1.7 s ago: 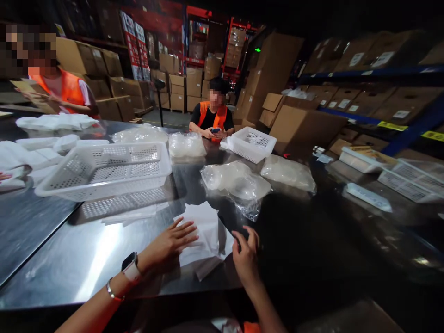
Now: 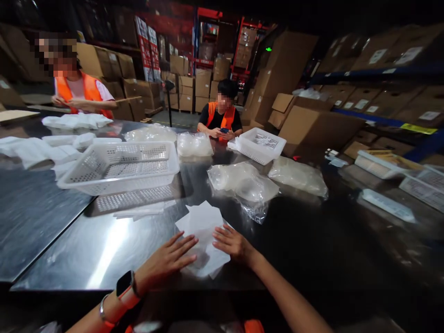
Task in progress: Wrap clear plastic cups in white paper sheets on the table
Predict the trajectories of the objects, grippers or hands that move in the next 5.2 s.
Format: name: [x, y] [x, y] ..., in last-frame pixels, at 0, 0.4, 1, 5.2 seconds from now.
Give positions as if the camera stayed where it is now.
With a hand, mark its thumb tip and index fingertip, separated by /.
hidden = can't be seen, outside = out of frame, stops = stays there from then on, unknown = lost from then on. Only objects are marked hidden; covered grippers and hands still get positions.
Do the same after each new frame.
left hand: [181, 255]/[200, 254] [186, 250]/[201, 248] [184, 231]/[183, 246] unknown
right hand: [220, 244]/[213, 244] [226, 252]/[213, 249] [226, 234]/[229, 251] unknown

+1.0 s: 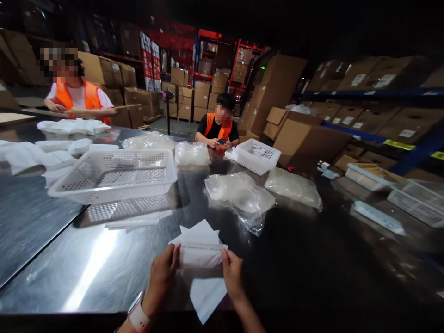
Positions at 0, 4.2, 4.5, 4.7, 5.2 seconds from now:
white paper sheet: [207, 289] hidden [193, 244] [188, 246] [188, 247]

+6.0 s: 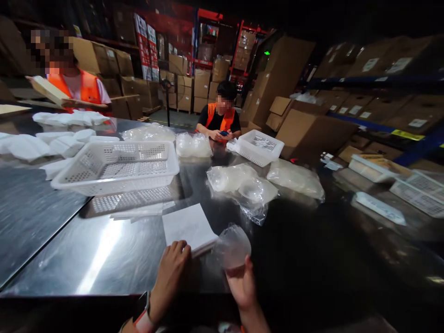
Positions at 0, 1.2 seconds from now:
right hand: [246, 255]/[238, 250] [241, 262]/[236, 243]

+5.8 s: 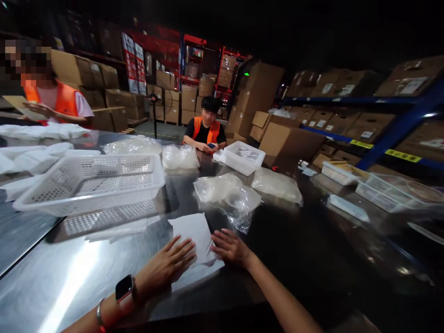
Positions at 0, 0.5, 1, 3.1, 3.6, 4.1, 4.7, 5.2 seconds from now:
white paper sheet: [194, 248] [195, 255] [198, 263] hidden hidden hidden hidden hidden
white paper sheet: hidden hidden hidden [122, 230] [124, 226] [154, 234] [165, 246] [163, 240]
left hand: [176, 260]/[197, 254] [173, 277]/[182, 269] [175, 257]/[178, 254] [133, 226]/[138, 220] [117, 225]/[121, 215] [155, 232]/[161, 234] [161, 262]/[169, 264] [145, 261]/[160, 257]
right hand: [219, 251]/[210, 251] [221, 260]/[213, 269] [221, 258]/[220, 276] unknown

